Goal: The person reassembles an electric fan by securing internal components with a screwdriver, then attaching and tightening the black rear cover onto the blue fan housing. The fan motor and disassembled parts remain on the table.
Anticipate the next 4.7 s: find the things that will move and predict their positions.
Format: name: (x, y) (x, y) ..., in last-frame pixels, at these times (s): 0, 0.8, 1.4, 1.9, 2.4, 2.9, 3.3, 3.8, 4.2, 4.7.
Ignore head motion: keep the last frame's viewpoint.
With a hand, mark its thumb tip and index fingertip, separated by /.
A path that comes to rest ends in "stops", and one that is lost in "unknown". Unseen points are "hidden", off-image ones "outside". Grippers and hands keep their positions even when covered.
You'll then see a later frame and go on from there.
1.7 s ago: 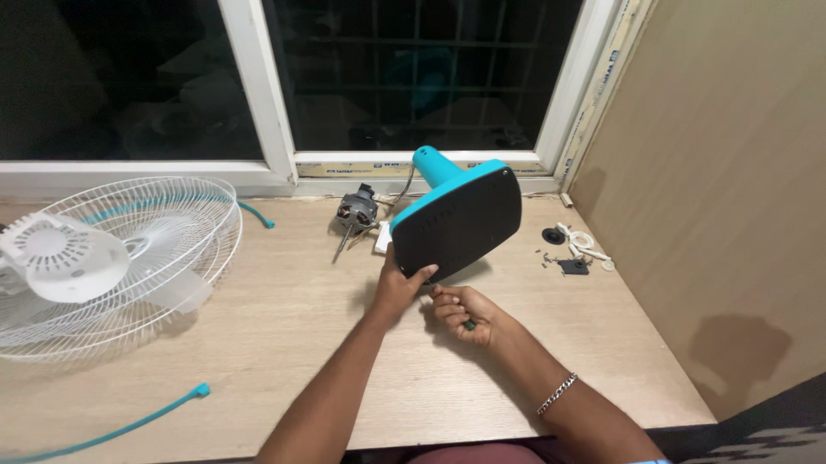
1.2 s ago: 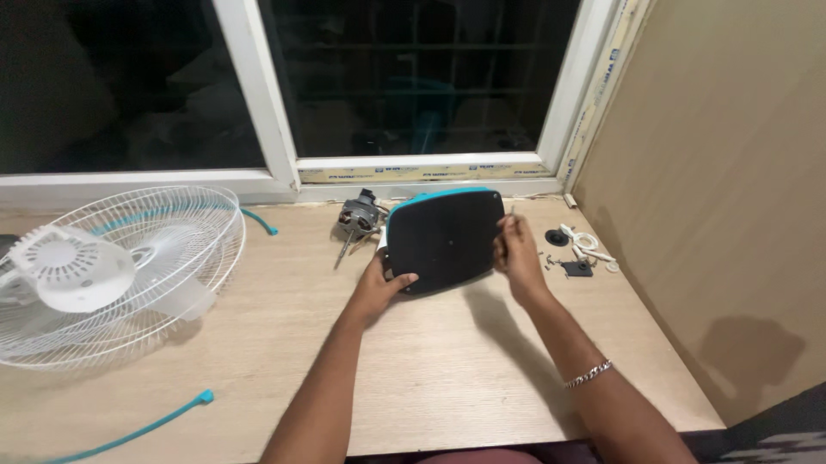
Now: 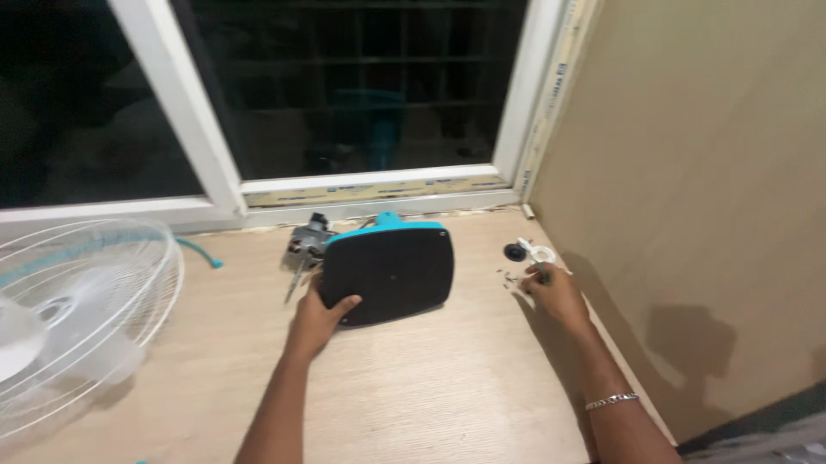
blue fan housing with black cover: (388, 273) (367, 279) (351, 303) (338, 306) (336, 307) (347, 297) (349, 305) (349, 315) (363, 314) (368, 314)
green-handled screwdriver: (537, 276) (497, 275) (495, 286) (488, 276) (451, 272) (453, 242) (437, 245) (435, 249) (441, 246) (440, 243)
small metal screw: hidden hidden hidden hidden (427, 280) (420, 247) (399, 251) (400, 255) (407, 253) (412, 252)
left hand: (361, 297)/(329, 277) (336, 307)/(317, 288) (317, 335)/(300, 312) (277, 300)/(239, 278) (392, 289)/(366, 232) (328, 247)/(301, 249) (309, 267)/(286, 264) (354, 263)/(329, 217) (394, 261)/(388, 237) (399, 260)/(394, 239)
right hand: (524, 280)/(530, 276) (494, 287)/(501, 280) (499, 304)/(502, 295) (478, 289)/(480, 284) (429, 283)/(430, 280) (425, 247)/(425, 240) (411, 251)/(404, 244) (409, 255)/(402, 249) (417, 253)/(412, 249) (418, 251)/(414, 251)

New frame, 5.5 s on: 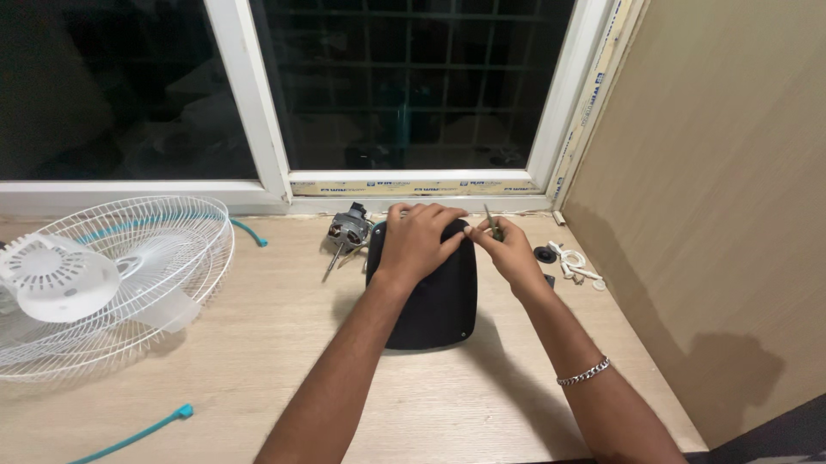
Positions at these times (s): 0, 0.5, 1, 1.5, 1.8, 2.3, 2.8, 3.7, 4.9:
green-handled screwdriver: (493, 224) (487, 217) (504, 215) (511, 232) (495, 237) (496, 238) (495, 241) (490, 248) (494, 236)
left hand: (461, 236)/(461, 214) (459, 234)/(455, 230) (458, 231)/(448, 228) (461, 235)/(452, 225) (460, 234)/(456, 230) (460, 233)/(453, 230) (458, 238)/(452, 221) (459, 238)/(454, 233) (457, 240)/(437, 222)
right hand: (472, 229)/(475, 234) (487, 232)/(494, 209) (502, 220)/(507, 210) (510, 234)/(520, 224) (486, 239)/(502, 232) (488, 237)/(493, 239) (487, 241)/(504, 238) (478, 247)/(501, 243) (479, 238)/(500, 227)

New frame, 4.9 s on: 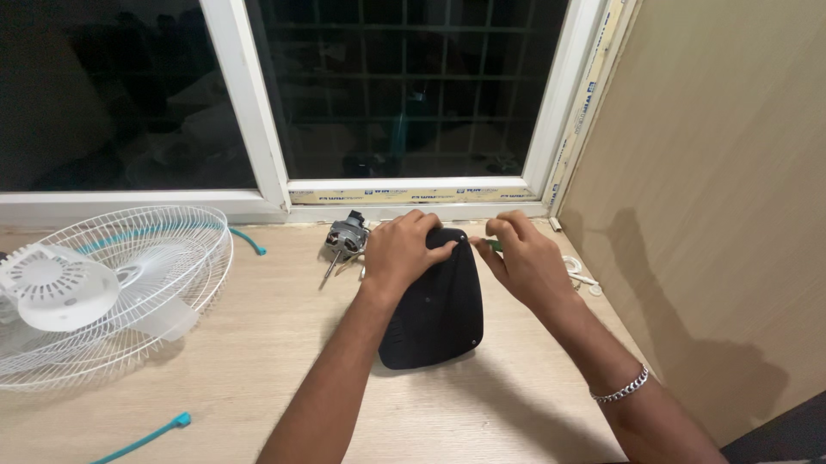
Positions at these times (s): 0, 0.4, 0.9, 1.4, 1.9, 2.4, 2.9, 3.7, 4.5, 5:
green-handled screwdriver: (490, 244) (486, 244) (482, 246) (470, 252) (471, 251) (471, 249) (471, 249) (475, 247) (479, 244) (463, 267)
left hand: (454, 248)/(434, 231) (463, 252)/(458, 222) (461, 249)/(451, 237) (449, 244)/(450, 235) (451, 244)/(454, 227) (453, 245)/(456, 232) (458, 246)/(458, 235) (456, 244)/(458, 237) (458, 244)/(454, 239) (461, 250)/(461, 246)
right hand: (475, 246)/(496, 235) (479, 254)/(490, 239) (482, 256)/(489, 234) (464, 270)/(464, 259) (465, 263)/(467, 248) (470, 262)/(471, 243) (465, 261)/(472, 244) (474, 258)/(470, 249) (475, 252)/(485, 241) (465, 268)/(464, 257)

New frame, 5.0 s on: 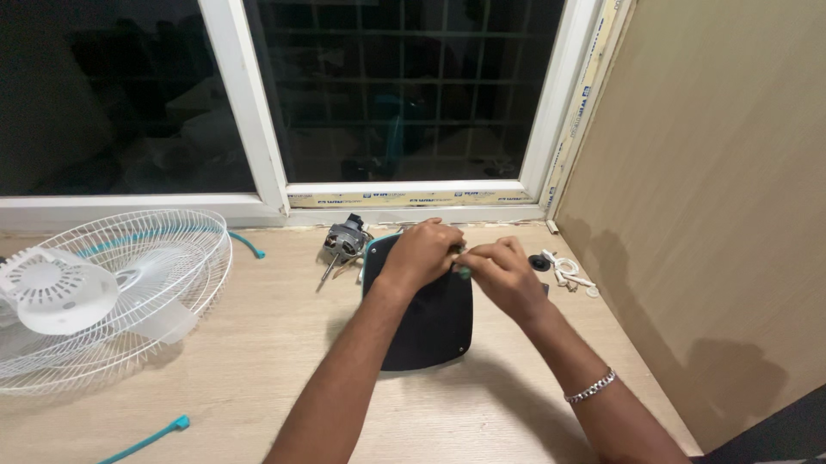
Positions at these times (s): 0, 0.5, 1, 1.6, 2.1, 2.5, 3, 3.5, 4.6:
blue fan housing with black cover: (418, 300) (409, 301) (400, 302) (413, 303) (412, 302) (412, 304) (413, 303) (414, 303) (412, 293)
green-handled screwdriver: (462, 268) (497, 248) (480, 259) (482, 257) (481, 261) (472, 251) (471, 253) (478, 256) (534, 273)
small metal screw: hidden hidden (440, 245) (452, 244) (454, 245) stops
left hand: (459, 251)/(459, 247) (451, 252)/(452, 224) (447, 257)/(439, 233) (453, 253)/(447, 233) (451, 253)/(441, 234) (452, 251)/(444, 233) (452, 249)/(445, 234) (452, 250)/(445, 234) (459, 256)/(459, 231)
right hand: (464, 269)/(462, 258) (485, 251)/(497, 239) (473, 264)/(485, 253) (472, 261)/(484, 249) (472, 265)/(479, 252) (466, 259)/(468, 236) (472, 257)/(471, 248) (464, 259)/(478, 248) (524, 263)/(530, 244)

